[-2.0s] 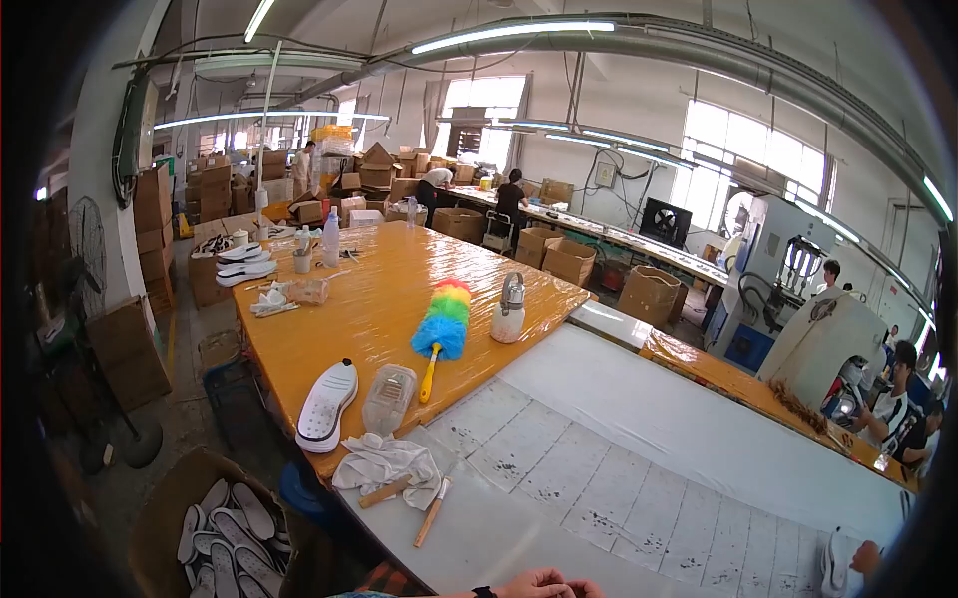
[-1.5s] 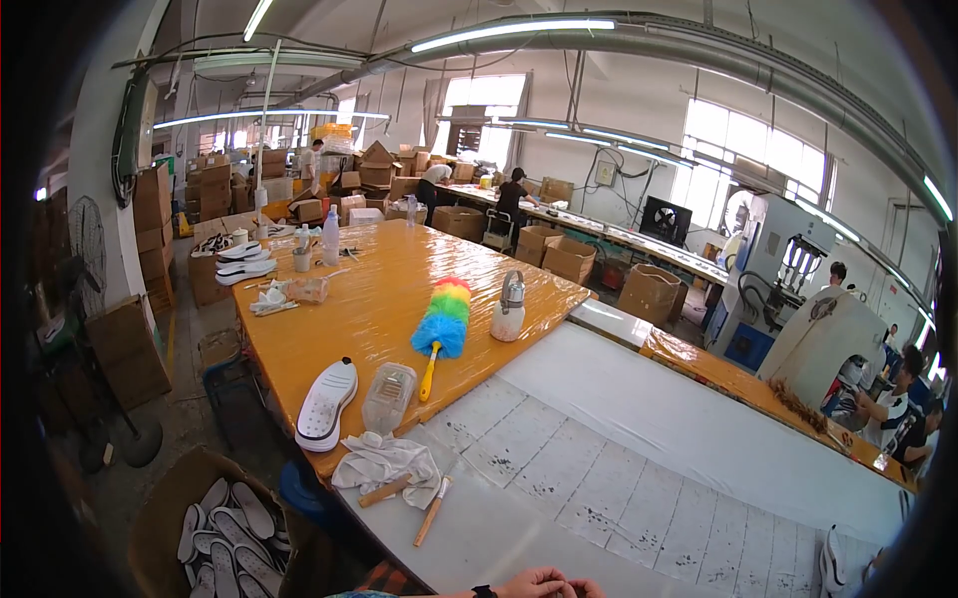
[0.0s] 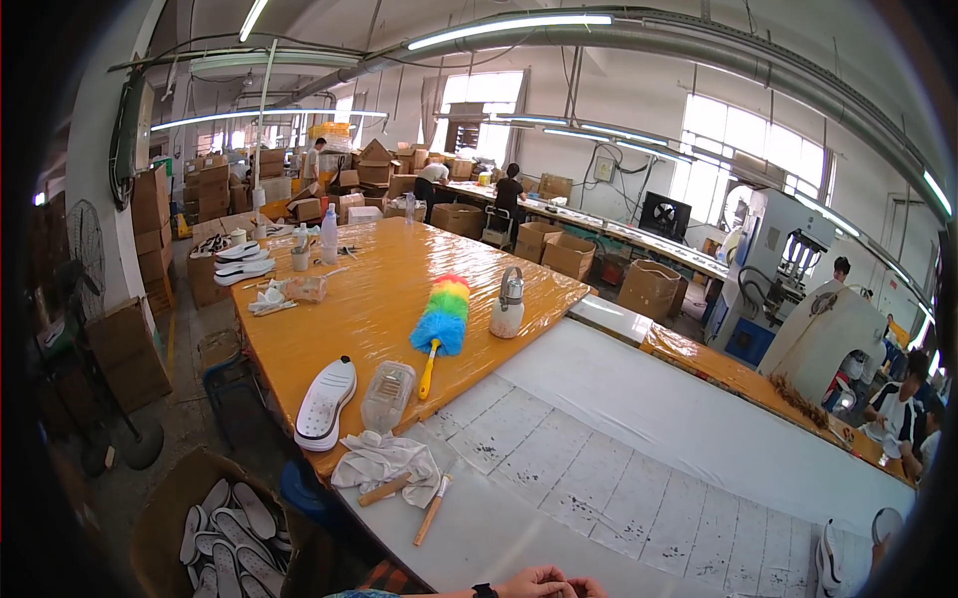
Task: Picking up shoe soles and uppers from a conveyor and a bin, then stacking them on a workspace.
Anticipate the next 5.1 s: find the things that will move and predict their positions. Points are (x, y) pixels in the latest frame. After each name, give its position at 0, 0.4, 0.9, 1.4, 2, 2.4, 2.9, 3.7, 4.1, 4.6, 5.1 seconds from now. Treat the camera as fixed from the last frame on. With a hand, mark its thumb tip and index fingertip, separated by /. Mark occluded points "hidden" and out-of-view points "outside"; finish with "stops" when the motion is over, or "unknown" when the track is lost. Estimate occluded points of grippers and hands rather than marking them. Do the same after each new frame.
left hand: (564, 584)/(564, 586) (562, 582)/(563, 586) (561, 581)/(563, 585) (567, 586)/(567, 587) outside unknown
right hand: (564, 587)/(567, 584) (564, 587)/(565, 584) (566, 587)/(566, 584) (570, 588)/(571, 584) outside/(596, 597) outside outside outside outside outside unknown

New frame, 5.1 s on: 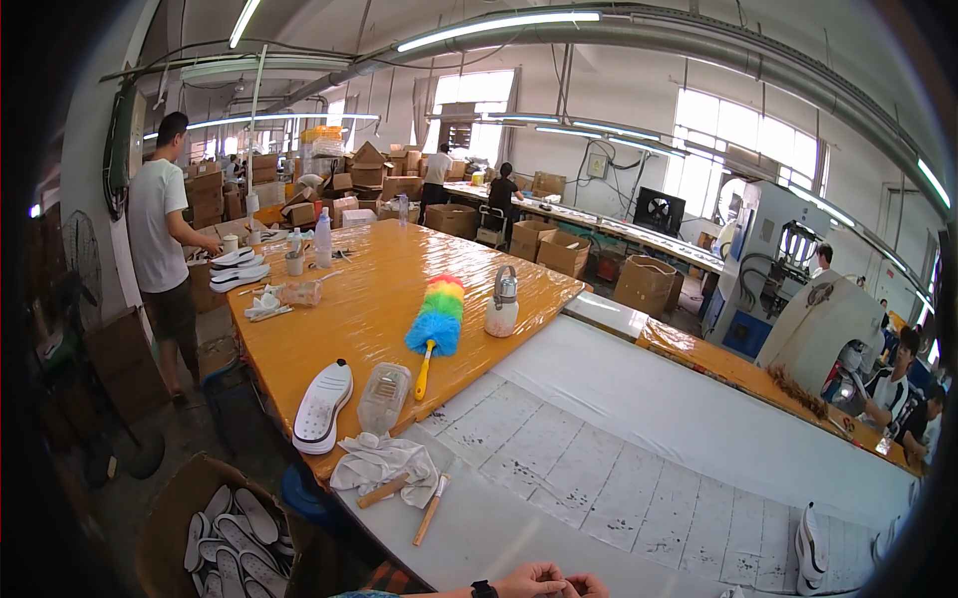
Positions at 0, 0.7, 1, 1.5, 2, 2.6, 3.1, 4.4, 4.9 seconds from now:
left hand: (564, 585)/(560, 585) (569, 587)/(566, 588) (573, 588)/(570, 589) (572, 582)/(574, 587) (574, 584)/(578, 588) (578, 584)/(582, 587) (579, 585)/(582, 589) (578, 584)/(583, 589) (559, 580)/(564, 586)

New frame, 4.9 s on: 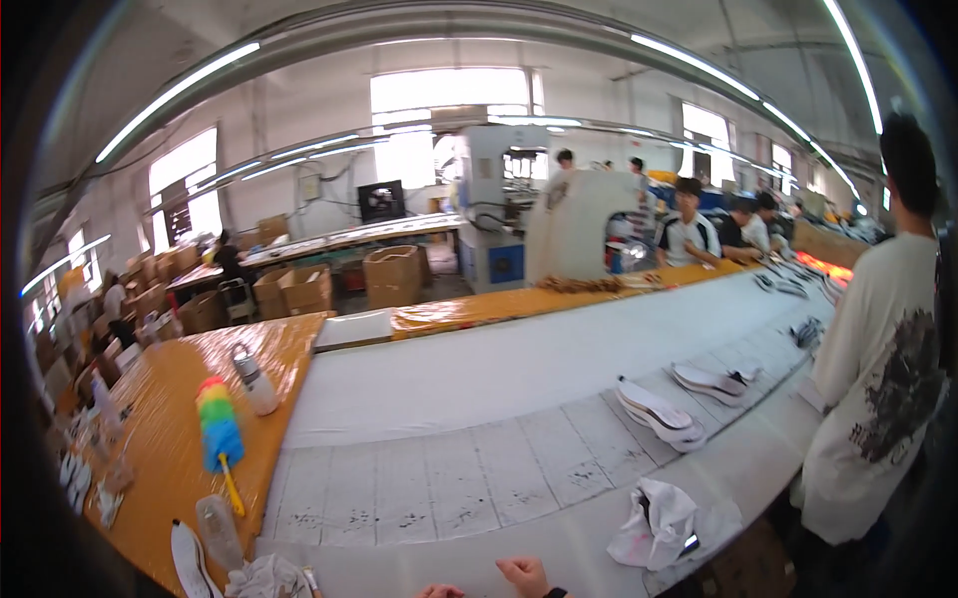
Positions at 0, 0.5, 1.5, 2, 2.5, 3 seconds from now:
pair of white shoe soles with black treads: (659, 414) (654, 406) (605, 424) (484, 553) (484, 551) (472, 531)
left hand: (444, 593)/(453, 594) (429, 589)/(440, 594) (438, 588)/(451, 593) (456, 592)/(479, 581) outside/(476, 597) outside/(473, 594)
right hand: (499, 564)/(506, 577) (682, 405)/(686, 414) (598, 454)/(599, 466) outside/(503, 586) outside/(515, 587) outside/(507, 579)

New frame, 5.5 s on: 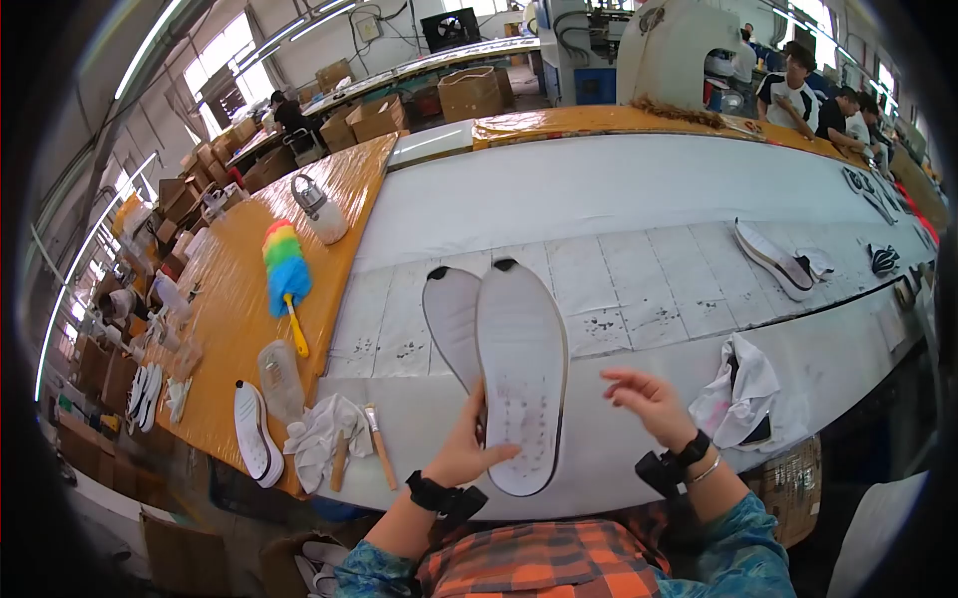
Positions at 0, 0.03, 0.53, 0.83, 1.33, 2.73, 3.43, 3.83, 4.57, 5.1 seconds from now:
pair of white shoe soles with black treads: (506, 371) (510, 377) (546, 411) (563, 419) (492, 375) (437, 422) (562, 385) (368, 440) hidden hidden
pair of white shoe soles with black treads: (772, 260) (772, 260) (772, 260) (772, 260) (772, 260) (772, 260) (772, 260) (772, 260) (772, 260) (722, 254)
left hand: (513, 446)/(495, 383) (512, 451)/(487, 382) (507, 469)/(510, 402) (510, 471)/(533, 411) (502, 451)/(479, 385) (442, 427)/(472, 406) (538, 445)/(534, 410) (514, 445)/(512, 429) (534, 423)/(537, 417) (546, 409)/(548, 405)
right hand: (615, 399)/(601, 379) (623, 388)/(609, 370) (603, 348)/(605, 360) (602, 344)/(599, 339) (628, 350)/(610, 360) (503, 522)/(479, 444) (618, 432)/(600, 412) (498, 580)/(422, 489) (791, 288)/(789, 286) (616, 296)/(611, 297)

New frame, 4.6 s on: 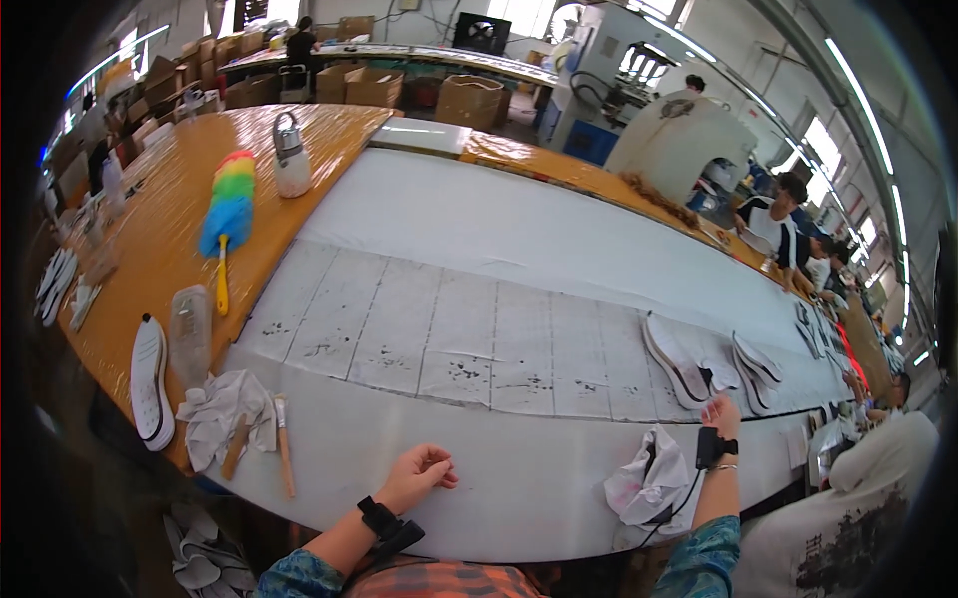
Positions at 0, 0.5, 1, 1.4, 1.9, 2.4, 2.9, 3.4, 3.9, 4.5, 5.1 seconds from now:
pair of white shoe soles with black treads: (674, 360) (635, 344) (593, 327) (557, 312) (479, 387) (456, 421) (442, 433) (439, 435) (458, 399) (495, 358) (481, 347)
single white shoe sole: (176, 591) (176, 591) (176, 591) (176, 591) (176, 591) (176, 591) (176, 591) (176, 591) (176, 591) (195, 576) (193, 584)
left hand: (443, 465)/(446, 459) (459, 455)/(461, 451) (463, 454)/(466, 449) (472, 442)/(477, 437) (489, 436)/(461, 420) (443, 401)/(439, 442) (429, 437)/(434, 433) (300, 493)/(315, 500) (244, 558)/(250, 556) (226, 583)/(236, 578) (231, 583)/(231, 583)
right hand: (717, 396)/(716, 393) (544, 351)/(537, 350) (614, 338)/(604, 347) (632, 361)/(618, 362) (583, 434)/(571, 437) (592, 399)/(580, 381) (508, 483)/(512, 444) (485, 483)/(501, 451) (506, 464)/(522, 438) (552, 439)/(566, 415) (538, 423)/(554, 402)

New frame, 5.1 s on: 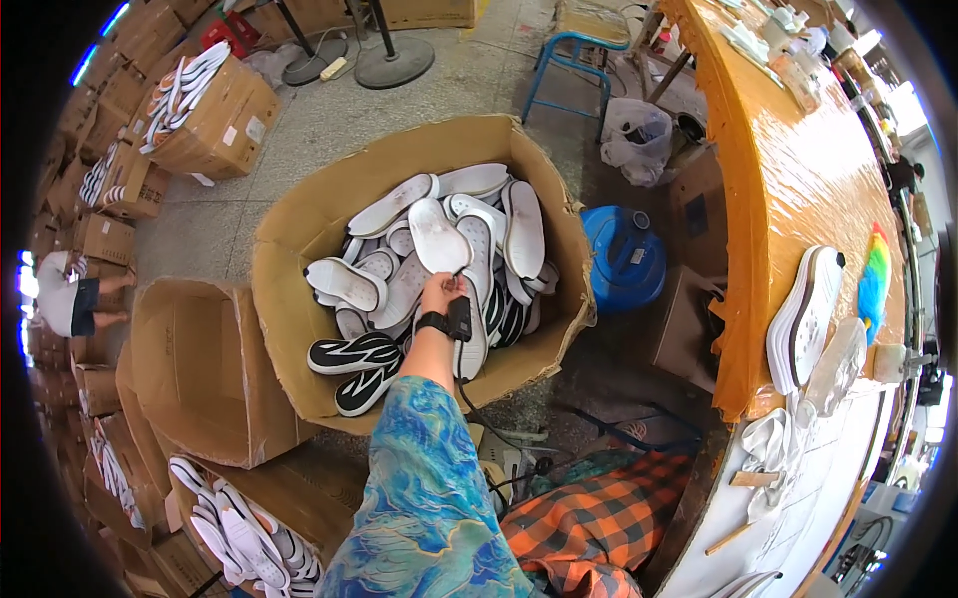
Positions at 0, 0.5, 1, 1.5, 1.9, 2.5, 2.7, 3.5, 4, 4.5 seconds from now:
pair of white shoe soles with black treads: (745, 586) (729, 576) (702, 586) outside outside outside outside outside outside outside
single white shoe sole: (439, 238) (478, 311) (189, 326) hidden hidden hidden hidden hidden hidden hidden
left hand: (447, 277)/(447, 275) (497, 333)/(501, 326) (243, 273)/(268, 273) (729, 535)/(733, 525) (707, 595)/(708, 577) outside outside outside outside outside

